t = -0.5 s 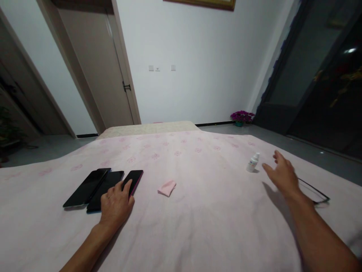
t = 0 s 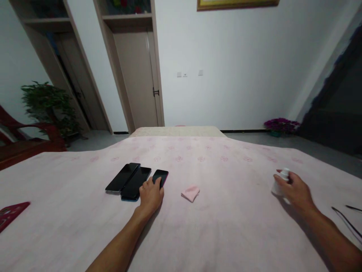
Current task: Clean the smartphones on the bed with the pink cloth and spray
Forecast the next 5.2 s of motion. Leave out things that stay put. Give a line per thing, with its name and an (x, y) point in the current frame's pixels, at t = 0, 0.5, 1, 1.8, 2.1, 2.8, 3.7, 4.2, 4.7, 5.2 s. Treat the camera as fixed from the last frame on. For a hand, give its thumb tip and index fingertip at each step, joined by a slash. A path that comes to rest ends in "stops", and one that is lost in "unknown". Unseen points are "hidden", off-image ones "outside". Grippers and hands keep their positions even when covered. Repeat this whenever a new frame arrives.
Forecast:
small white spray bottle: (280, 183) (211, 190) (210, 192) (206, 192) (207, 193) (207, 190) (210, 190) (211, 188) (209, 190) (208, 190)
pink cleaning cloth: (191, 193) (192, 193) (189, 191) (189, 190) (190, 189) (190, 189) (192, 187) (193, 183) stops
left hand: (160, 187)/(159, 178) (187, 193)/(184, 191) (189, 186)/(187, 183) (191, 185)/(189, 182) (189, 183)/(189, 181) (189, 183)/(190, 181) (190, 184)/(191, 180) (188, 179)/(193, 178) stops
right hand: (268, 174)/(270, 170) (211, 173)/(204, 176) (213, 173)/(203, 182) (203, 178)/(199, 180) (206, 178)/(200, 184) (201, 179)/(201, 178) (211, 174)/(204, 185) (208, 175)/(207, 188) (208, 178)/(207, 191) (206, 176)/(206, 191)

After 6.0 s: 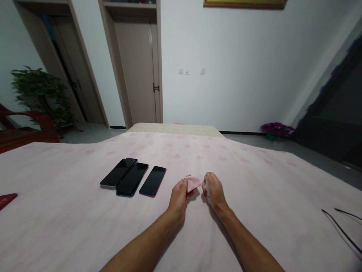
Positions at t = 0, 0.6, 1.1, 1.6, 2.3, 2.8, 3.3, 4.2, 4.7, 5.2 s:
small white spray bottle: (207, 188) (207, 187) (207, 187) (208, 187) (207, 187) (207, 186) (214, 185) (225, 182) (260, 179) (261, 180)
pink cleaning cloth: (193, 184) (190, 180) (191, 181) (189, 180) (187, 180) (189, 182) (188, 181) (185, 181) (182, 183) (177, 180)
left hand: (187, 177)/(192, 177) (184, 174)/(189, 173) (185, 176)/(189, 174) (182, 175)/(187, 172) (179, 174)/(185, 172) (180, 176)/(186, 173) (179, 175)/(186, 173) (177, 175)/(183, 173) (175, 176)/(180, 174) (173, 174)/(172, 176)

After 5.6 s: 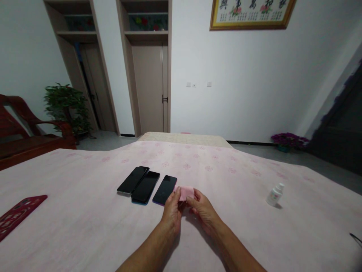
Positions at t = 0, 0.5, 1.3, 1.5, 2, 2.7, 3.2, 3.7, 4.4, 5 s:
pink cleaning cloth: (186, 193) (199, 193) (203, 192) (203, 192) (204, 191) (188, 195) (192, 199) (193, 194) (184, 203) (186, 205)
smartphone with magenta edges: (165, 190) (167, 188) (176, 187) (178, 188) (181, 190) (187, 199) (190, 206) stops
left hand: (182, 187)/(184, 189) (171, 193)/(167, 181) (178, 183)/(177, 186) (177, 187)/(182, 184) (172, 180)/(184, 182) (185, 185)/(188, 188) (192, 190)/(193, 192) (190, 228)/(187, 205) (191, 224)/(184, 209) (191, 222)/(184, 208)
right hand: (184, 197)/(185, 190) (202, 189)/(202, 191) (206, 187)/(205, 189) (206, 185)/(205, 188) (200, 186)/(206, 190) (191, 196)/(187, 193) (195, 200)/(191, 200) (194, 195)/(192, 195) (187, 200)/(183, 202) (192, 202)/(186, 204)

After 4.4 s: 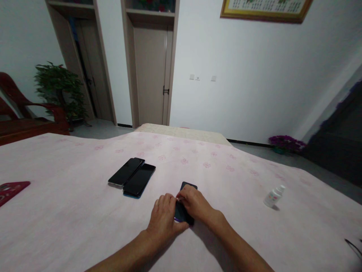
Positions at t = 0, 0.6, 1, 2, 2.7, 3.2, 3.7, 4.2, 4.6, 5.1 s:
pink cleaning cloth: (179, 199) (181, 201) (188, 195) (187, 185) (184, 191) (185, 184) (187, 184) (184, 183) (192, 177) (193, 169)
smartphone with magenta edges: (186, 203) (186, 203) (186, 202) (186, 185) stops
left hand: (185, 221)/(179, 205) (186, 219)/(179, 205) (187, 220)/(179, 202) (182, 196)/(180, 187) (183, 194)/(180, 188) (184, 194)/(180, 186) (183, 184)/(179, 173) (182, 180)/(182, 176) (183, 185)/(183, 184) (183, 196)/(183, 186)
right hand: (183, 196)/(178, 198) (187, 198)/(181, 200) (192, 197)/(186, 197) (190, 185)/(186, 187) (186, 189)/(184, 192) (185, 183)/(184, 184) (189, 179)/(191, 177) (183, 182)/(184, 181) (191, 174)/(192, 174) (193, 168)/(190, 167)

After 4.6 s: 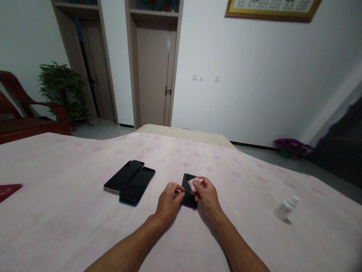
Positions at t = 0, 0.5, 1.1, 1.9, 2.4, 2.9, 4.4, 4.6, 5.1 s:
pink cleaning cloth: (195, 184) (196, 174) (190, 178) (195, 179) (194, 188) (183, 189) (196, 193) (210, 178) (195, 189)
left hand: (184, 193)/(184, 191) (184, 204)/(184, 194) (184, 204)/(181, 187) (184, 203)/(181, 186) (184, 203)/(181, 185) (184, 203)/(179, 183) (185, 202)/(186, 193) (185, 200)/(188, 193) (188, 198)/(190, 194)
right hand: (193, 181)/(195, 180) (195, 173)/(192, 172) (193, 180)/(189, 180) (197, 179)/(195, 180) (193, 187)/(194, 190) (185, 189)/(183, 189) (194, 188)/(194, 190) (208, 176)/(208, 178) (197, 188)/(190, 185)

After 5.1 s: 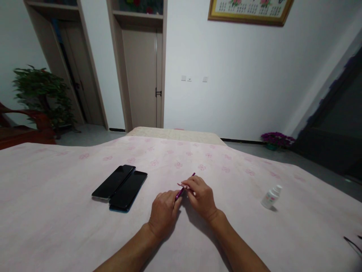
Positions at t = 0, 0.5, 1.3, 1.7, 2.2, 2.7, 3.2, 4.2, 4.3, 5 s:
pink cleaning cloth: (186, 187) (199, 182) (186, 187) (191, 182) (191, 183) (193, 185) (191, 188) (190, 193) (188, 197) (192, 189)
smartphone with magenta edges: (184, 189) (184, 193) (186, 198) (186, 197) (186, 196) (187, 195) (186, 195) stops
left hand: (180, 197)/(182, 194) (179, 199)/(181, 188) (185, 215)/(182, 200) (184, 213)/(182, 200) (184, 211)/(182, 199) (183, 210)/(181, 197) (183, 209)/(181, 198) (181, 205)/(180, 198) stops
right hand: (188, 187)/(182, 184) (199, 181)/(196, 180) (189, 186)/(186, 188) (192, 181)/(190, 182) (191, 184)/(189, 185) (194, 185)/(192, 188) (191, 188)/(188, 190) (190, 192)/(188, 195) (187, 196)/(185, 199) (192, 190)/(189, 192)

